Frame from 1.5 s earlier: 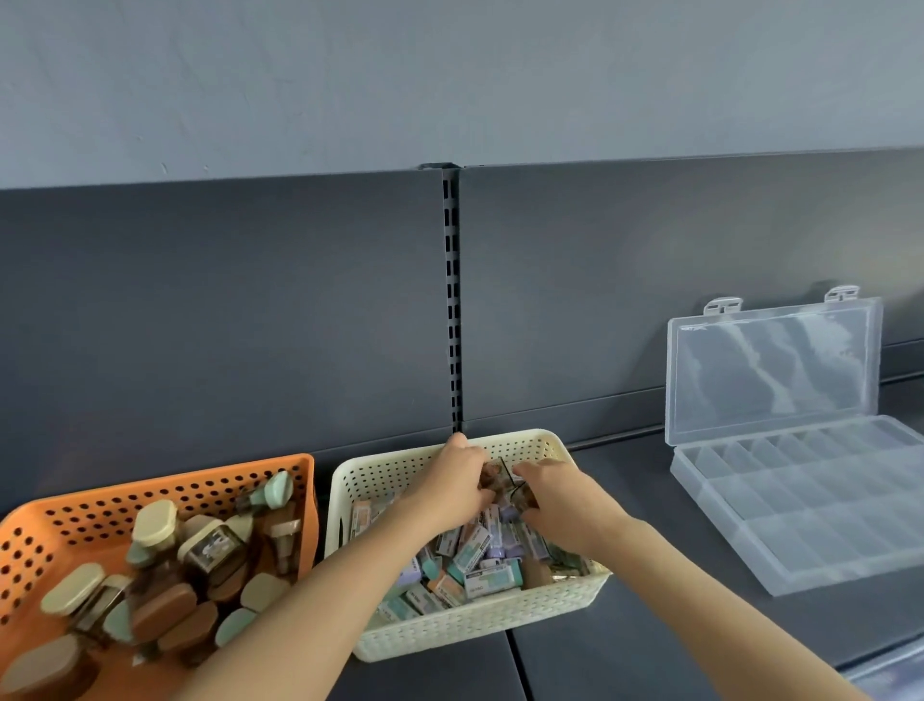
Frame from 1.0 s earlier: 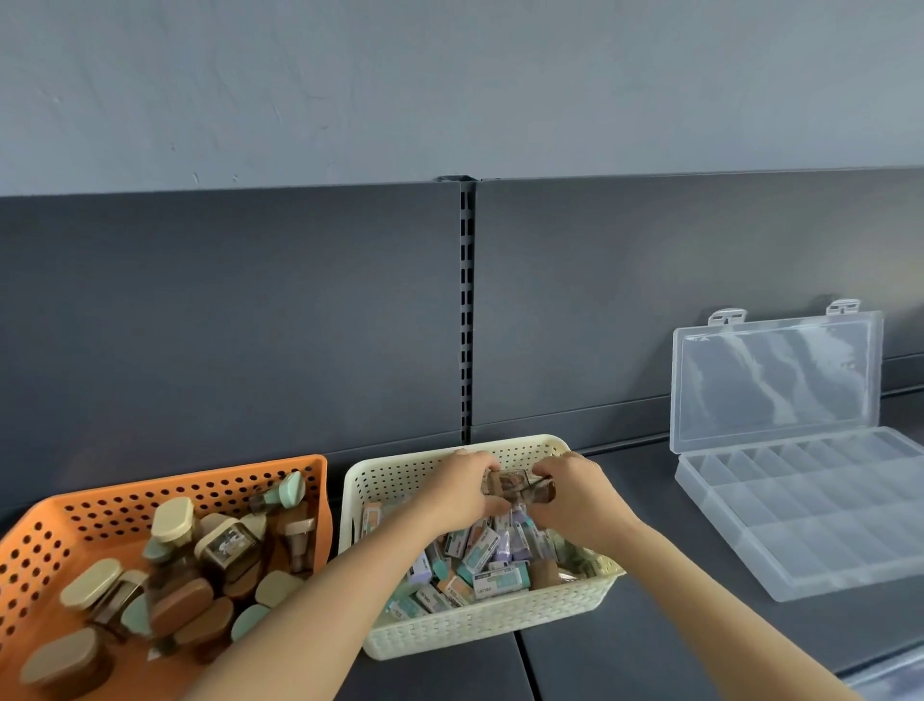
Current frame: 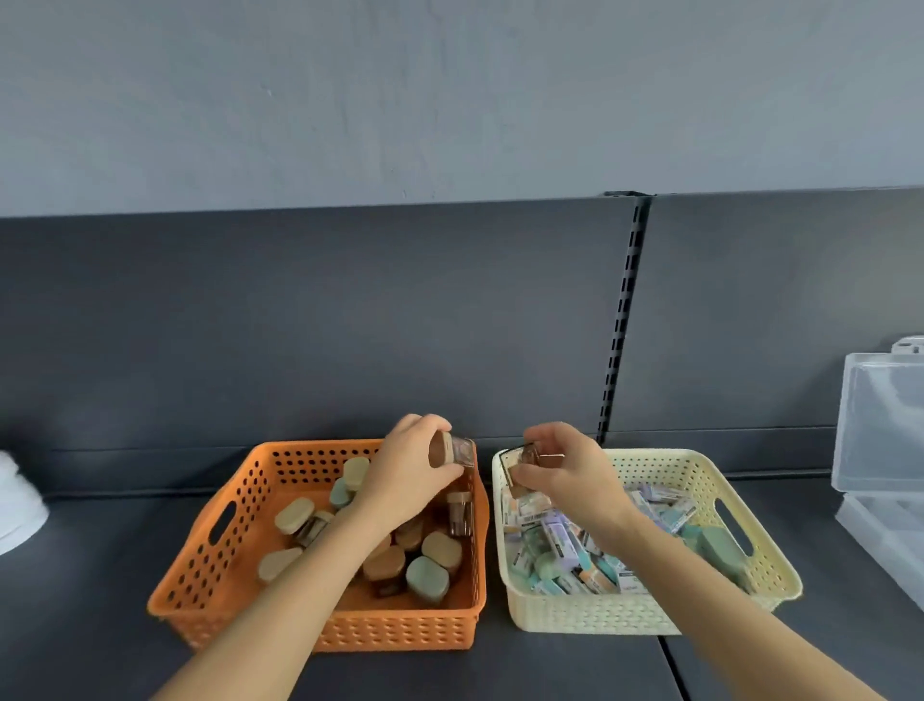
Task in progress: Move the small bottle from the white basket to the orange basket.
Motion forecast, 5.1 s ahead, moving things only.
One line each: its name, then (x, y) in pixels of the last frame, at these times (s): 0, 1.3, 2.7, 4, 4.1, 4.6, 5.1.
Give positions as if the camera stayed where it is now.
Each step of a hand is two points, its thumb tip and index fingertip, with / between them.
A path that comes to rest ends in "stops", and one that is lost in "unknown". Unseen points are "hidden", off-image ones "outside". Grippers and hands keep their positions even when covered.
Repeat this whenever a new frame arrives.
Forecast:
small translucent brown bottle: (456, 451) (357, 501) stops
small translucent bottle with cream cap: (521, 467) (396, 495) stops
small bottle with brown cap: hidden (570, 495) (441, 455) hidden hidden (389, 542) (389, 542)
small bottle with green cap: (719, 552) hidden (503, 472) hidden hidden (457, 483) (457, 483)
small bottle with mint oval cap: hidden (544, 566) (544, 566) (544, 566) (544, 566) (556, 544) (567, 523)
small brown bottle with tan cap: (693, 583) (693, 583) (693, 583) (693, 583) (693, 583) (700, 580) (675, 507)
left hand: (461, 459)/(451, 420) (566, 501)/(560, 447) (460, 471)/(453, 429) (512, 516)/(504, 458) (534, 528)/(528, 470) (568, 559)/(562, 506) (579, 522)/(578, 468)
right hand: (514, 470)/(523, 437) (642, 513)/(632, 482) (499, 481)/(501, 422) (609, 532)/(599, 498) (646, 559)/(641, 537) (669, 552)/(664, 553) (672, 482)/(660, 474)

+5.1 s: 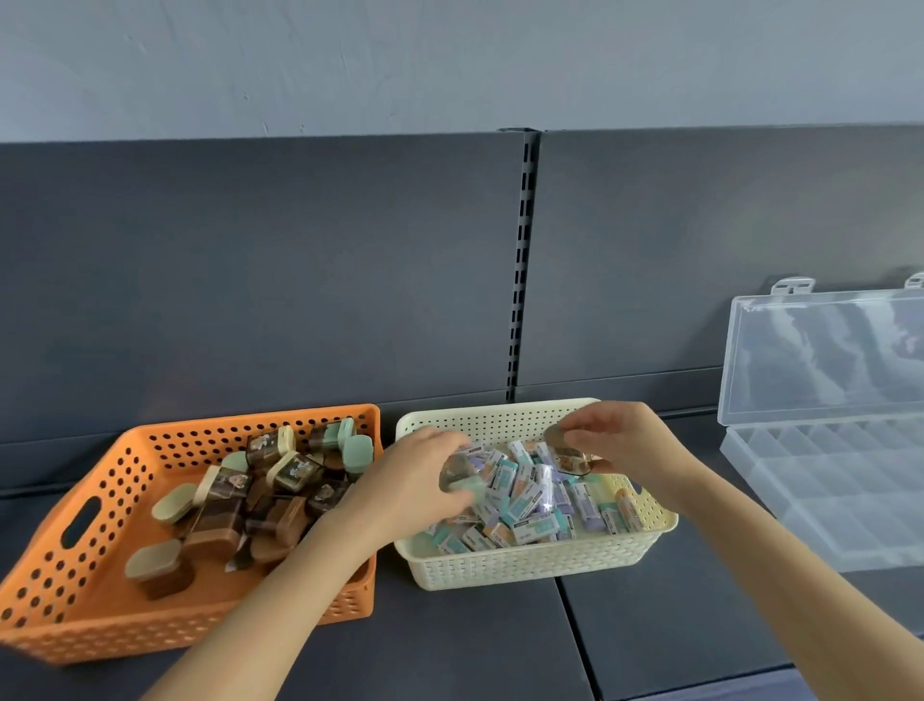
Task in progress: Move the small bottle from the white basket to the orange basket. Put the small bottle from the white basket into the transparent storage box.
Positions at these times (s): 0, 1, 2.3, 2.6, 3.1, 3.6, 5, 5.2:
small bottle with mint oval cap: (465, 483) (238, 479) (243, 495) stops
small brown bottle with tan cap: (573, 457) (316, 451) (329, 463) (329, 463) (329, 463) (329, 463) hidden hidden
small purple and teal labeled packs: hidden hidden hidden hidden hidden (609, 444) (882, 397) (876, 398)
small teal and lilac labeled packs: hidden hidden hidden hidden hidden (619, 466) (813, 428) (805, 433)
left hand: (477, 481)/(480, 426) (264, 477)/(262, 420) (537, 513)/(532, 472) (499, 498)/(530, 462) (515, 497)/(518, 494) (563, 465)/(542, 465) (775, 418)/(765, 401) (766, 418)/(763, 409)
right hand: (569, 433)/(558, 426) (327, 433)/(323, 423) (592, 493)/(581, 465) (568, 536)/(558, 458) (573, 523)/(571, 497) (603, 479)/(599, 472) (812, 411)/(793, 415) (795, 416)/(779, 420)

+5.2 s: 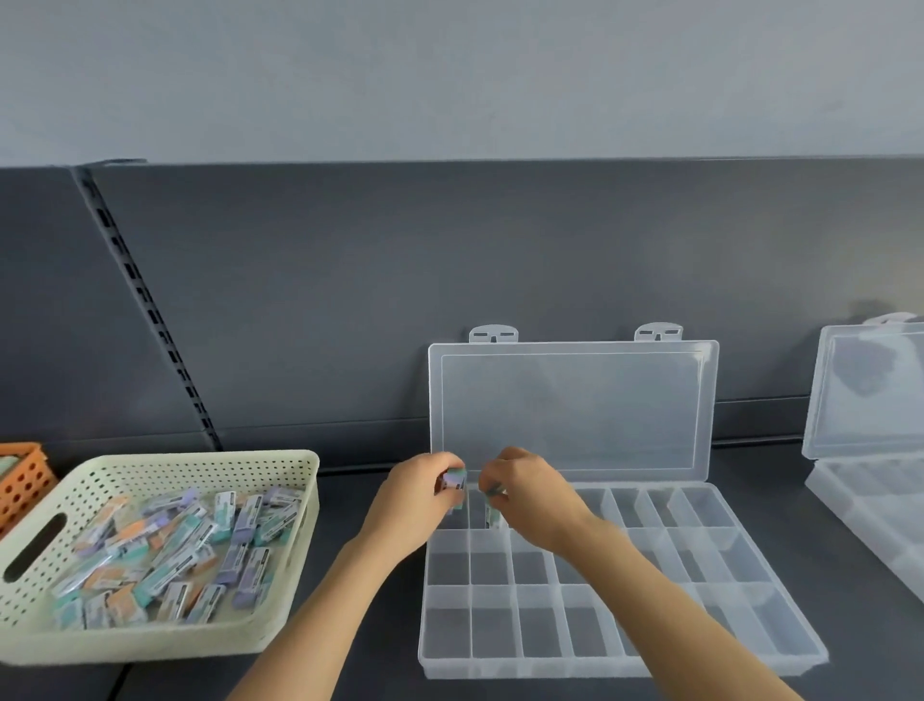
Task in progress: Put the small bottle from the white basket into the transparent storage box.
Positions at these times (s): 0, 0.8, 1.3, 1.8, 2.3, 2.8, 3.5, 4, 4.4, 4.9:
small purple and teal labeled packs: (452, 481) (443, 502) (443, 500) (442, 500) (442, 501) (451, 498) stops
left hand: (458, 482)/(464, 470) (442, 492)/(450, 469) (447, 485)/(448, 453) (446, 504)/(443, 466) (443, 505)/(438, 462) (429, 499)/(423, 453) (243, 520)/(241, 475) (193, 545)/(196, 491) (200, 569)/(190, 521) (195, 559)/(198, 513)
right hand: (494, 481)/(483, 483) (494, 465)/(480, 456) (502, 485)/(493, 484) (473, 496)/(470, 477) (478, 492)/(465, 474) (479, 485)/(467, 449) (325, 496)/(315, 455) (237, 514)/(231, 487) (242, 524)/(246, 514) (219, 517)/(232, 481)

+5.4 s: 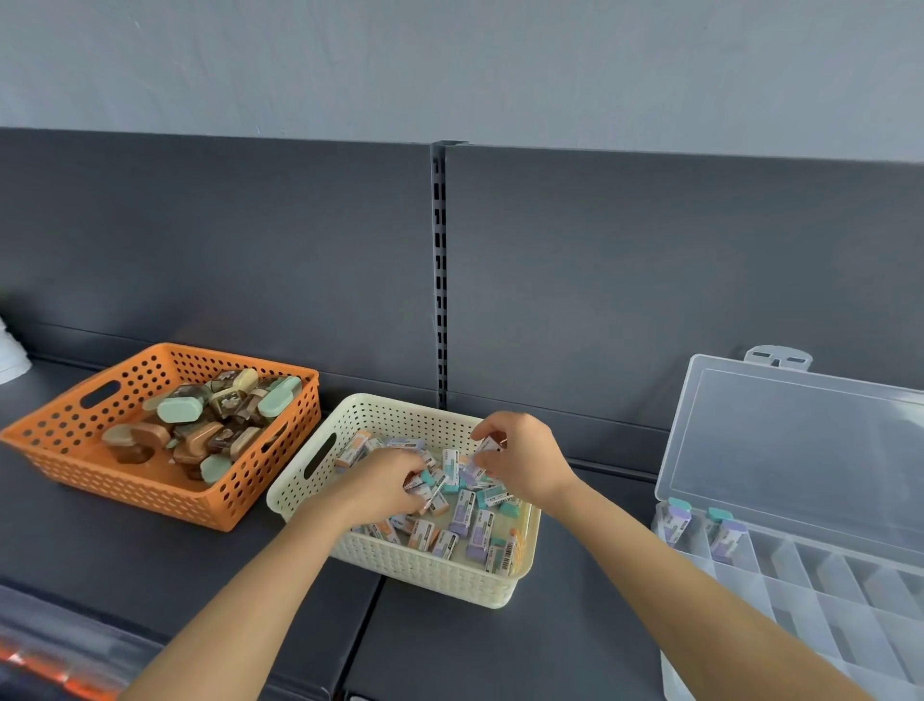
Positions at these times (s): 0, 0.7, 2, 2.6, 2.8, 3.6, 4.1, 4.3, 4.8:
small teal labeled packs: (419, 481) (392, 453) (578, 460) (785, 515) (790, 531) (764, 550) stops
small lilac and orange labeled packs: (485, 449) hidden (647, 482) (854, 549) (833, 564) (813, 568) (816, 568) (815, 564) (818, 561)
left hand: (423, 497)/(426, 478) (399, 458)/(396, 441) (585, 449)/(588, 428) (801, 515)/(803, 492) (811, 528)/(802, 506) (779, 534)/(780, 517) (778, 536)/(774, 509) (756, 525)/(759, 493) (697, 517)/(699, 486)
right hand: (480, 455)/(474, 436) (430, 485)/(438, 483) (640, 478)/(650, 466) (869, 553)/(854, 520) (859, 562)/(835, 546) (831, 558)/(817, 545) (816, 548)/(797, 539) (818, 546)/(792, 515) (749, 523)/(738, 514)

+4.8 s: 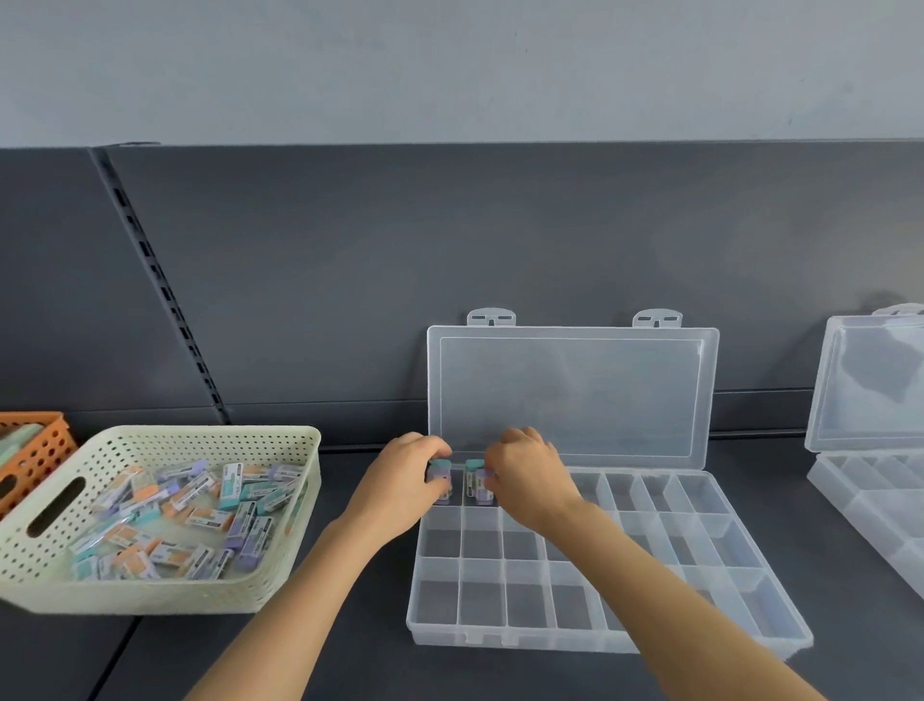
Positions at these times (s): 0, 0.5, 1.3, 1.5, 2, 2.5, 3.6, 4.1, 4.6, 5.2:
small orange and purple labeled packs: hidden hidden hidden hidden hidden hidden (149, 493) (137, 516) (162, 481) (303, 432)
small orange and teal labeled packs: hidden hidden hidden hidden hidden hidden (174, 508) (184, 497) (231, 458) (383, 428)
left hand: (446, 471)/(451, 443) (385, 467)/(392, 433) (175, 528)/(185, 496) (165, 532)/(178, 495) (116, 503)/(142, 472) (145, 473)/(142, 481) (163, 500)/(164, 496) (153, 514)/(155, 499) (177, 491)/(184, 478) (312, 442)/(313, 435)
right hand: (493, 465)/(490, 459) (434, 472)/(433, 433) (253, 518)/(247, 493) (246, 511)/(235, 489) (209, 517)/(221, 516) (239, 484)/(243, 477) (206, 510)/(206, 516) (202, 514)/(205, 512) (232, 474)/(239, 458) (390, 425)/(392, 415)

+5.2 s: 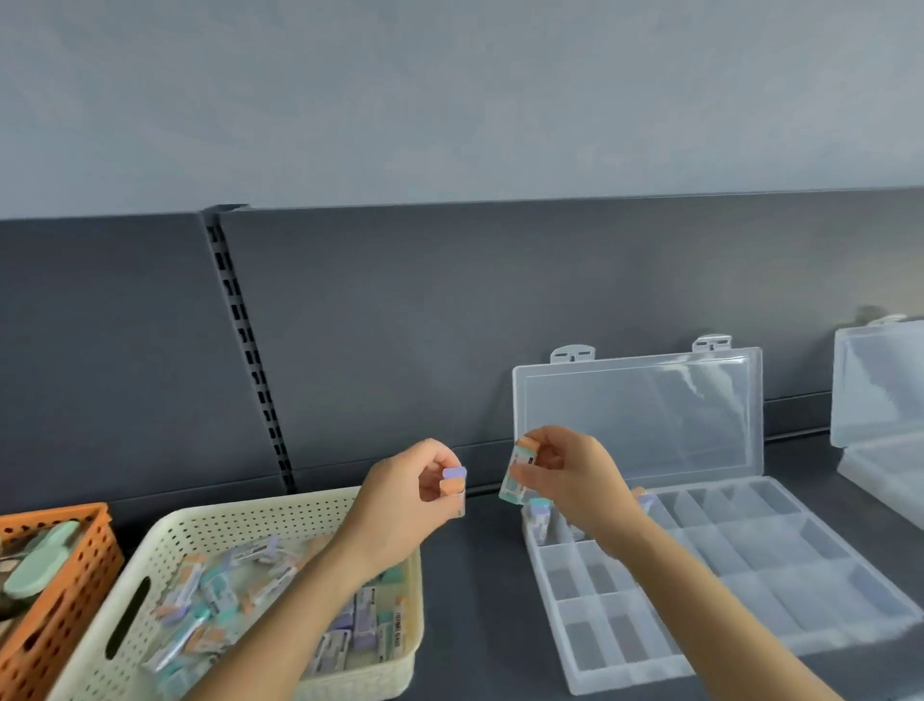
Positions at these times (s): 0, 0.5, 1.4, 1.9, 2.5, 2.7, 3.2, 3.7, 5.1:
small orange and purple labeled packs: (453, 486) (633, 473) (687, 501) (683, 503) stops
small orange and teal labeled packs: (520, 471) (690, 466) (724, 500) (718, 502) (719, 496) (719, 495) (719, 495) hidden hidden
left hand: (450, 496)/(456, 487) (623, 476)/(630, 475) (679, 494)/(679, 486) (678, 492)/(669, 477) (614, 487)/(599, 444) (562, 491)/(544, 448) (373, 553)/(358, 501) (267, 626)/(275, 568) (256, 668)/(282, 636)
right hand: (519, 468)/(518, 458) (687, 465)/(685, 452) (714, 493)/(703, 479) (709, 494)/(696, 478) (649, 479)/(632, 441) (594, 485)/(578, 447) (439, 524)/(425, 489) (354, 579)/(324, 558) (319, 637)/(324, 614)

